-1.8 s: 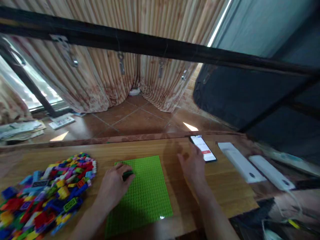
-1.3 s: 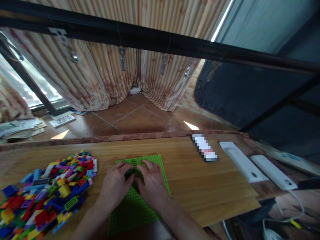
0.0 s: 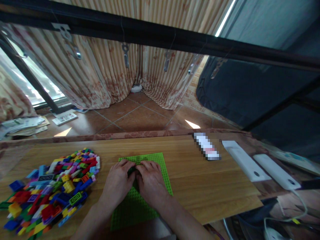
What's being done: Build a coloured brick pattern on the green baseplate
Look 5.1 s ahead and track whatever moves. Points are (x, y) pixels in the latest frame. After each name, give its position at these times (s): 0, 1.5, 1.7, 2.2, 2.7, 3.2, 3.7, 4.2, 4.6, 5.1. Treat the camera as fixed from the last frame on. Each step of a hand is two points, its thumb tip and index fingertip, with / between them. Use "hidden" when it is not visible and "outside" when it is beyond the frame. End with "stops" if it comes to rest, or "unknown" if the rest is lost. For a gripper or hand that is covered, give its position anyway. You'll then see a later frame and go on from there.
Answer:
dark green brick: (132, 170) (132, 169) (133, 170) (133, 169) (133, 170) (133, 170) (135, 170) (137, 170) (138, 166) (137, 169)
left hand: (132, 172)/(136, 169) (132, 172)/(136, 169) (132, 172)/(136, 168) (132, 173)/(136, 170) (132, 173)/(136, 170) (131, 174)/(136, 168) (126, 176)/(135, 162) (132, 174)/(140, 167) (132, 167)/(134, 160) (133, 171)/(136, 171)
right hand: (138, 175)/(135, 171) (139, 175)/(135, 172) (139, 175)/(134, 172) (139, 175)/(134, 172) (139, 175)/(135, 172) (139, 176)/(135, 171) (141, 175)/(136, 170) (139, 172)/(136, 167) (140, 168)/(139, 165) (137, 172)/(136, 169)

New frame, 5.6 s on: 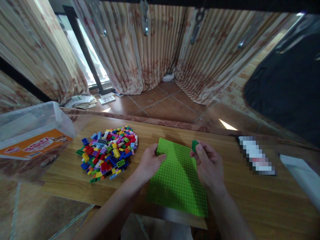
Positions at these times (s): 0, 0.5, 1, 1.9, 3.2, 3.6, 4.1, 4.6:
lime green baseplate: (178, 173) (179, 183) (178, 183) (177, 177) stops
dark green brick: (195, 146) (181, 151) (175, 154) (169, 161) (167, 158) stops
left hand: (167, 158)/(169, 152) (161, 155)/(161, 152) (157, 154)/(161, 152) (161, 162)/(165, 158) (162, 160)/(166, 157) (162, 159)/(164, 156) (166, 162)/(167, 158) (165, 161)/(169, 159)
right hand: (197, 146)/(192, 146) (182, 152)/(181, 150) (176, 156)/(174, 153) (171, 164)/(169, 162) (170, 161)/(167, 159) (169, 161)/(166, 158) (171, 161)/(170, 159) (172, 160)/(170, 159)

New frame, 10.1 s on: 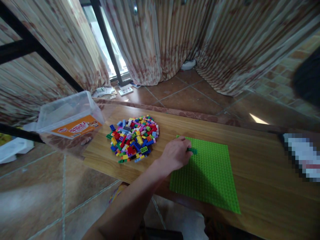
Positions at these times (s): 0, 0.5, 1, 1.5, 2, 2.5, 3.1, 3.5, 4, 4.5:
small purple brick: hidden hidden hidden hidden hidden hidden (132, 134) (156, 129) (194, 148) (196, 149)
left hand: (190, 153)/(189, 152) (190, 154)/(190, 153) (189, 153)/(189, 152) (188, 154)/(189, 151) (187, 152)/(188, 151) (168, 135)/(169, 135) (132, 138)/(132, 136) (159, 134)/(159, 132) (193, 147)/(194, 141) (185, 145)/(188, 141)

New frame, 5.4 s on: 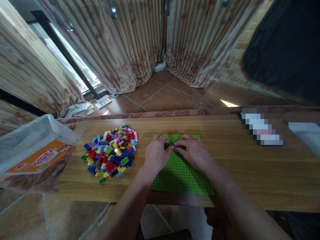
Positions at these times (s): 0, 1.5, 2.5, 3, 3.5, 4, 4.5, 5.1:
left hand: (171, 146)/(168, 141) (172, 149)/(175, 147) (172, 148)/(175, 147) (172, 150)/(175, 147) (171, 149)/(174, 146) stops

